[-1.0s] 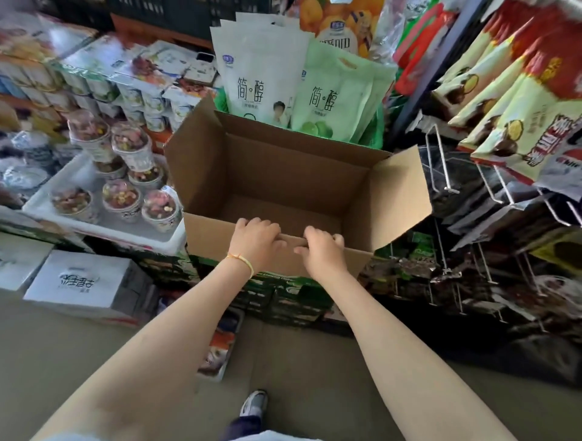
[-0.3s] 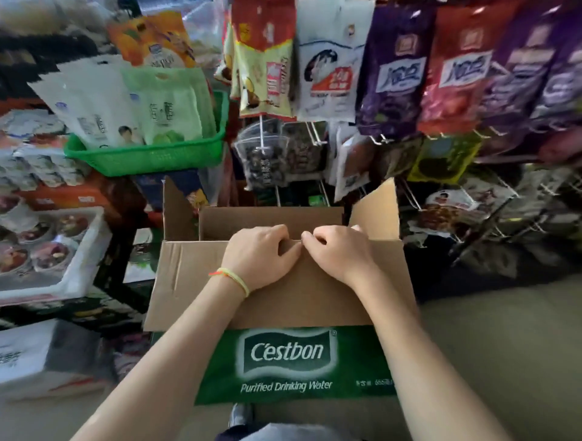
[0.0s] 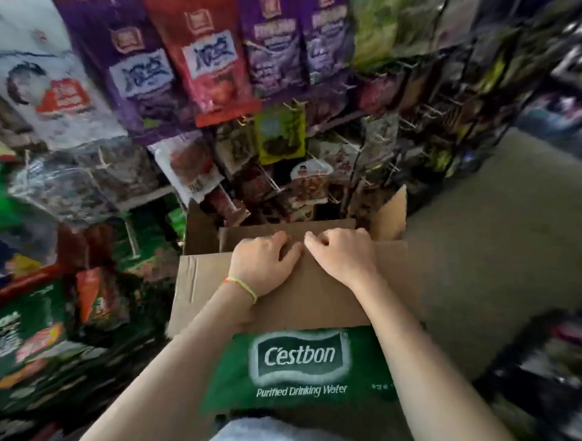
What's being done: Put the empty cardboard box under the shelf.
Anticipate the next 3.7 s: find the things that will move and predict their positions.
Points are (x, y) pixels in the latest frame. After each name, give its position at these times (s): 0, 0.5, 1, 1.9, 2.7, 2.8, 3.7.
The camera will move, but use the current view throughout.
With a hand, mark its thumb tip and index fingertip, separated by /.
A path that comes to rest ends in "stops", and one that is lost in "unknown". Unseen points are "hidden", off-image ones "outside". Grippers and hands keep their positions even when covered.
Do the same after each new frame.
open Cestbon cardboard box: (296, 298) (442, 204) (555, 141) (581, 105) (546, 128) (539, 136) (497, 174)
left hand: (301, 242)/(284, 251) (448, 167)/(427, 180) (567, 115)/(542, 124) outside/(576, 102) (566, 140)/(560, 143) (559, 147)/(554, 150) (508, 184)/(505, 187)
right hand: (308, 230)/(317, 250) (465, 158)/(466, 180) outside outside/(578, 101) (571, 132)/(562, 135) (564, 139)/(555, 142) (520, 182)/(519, 184)

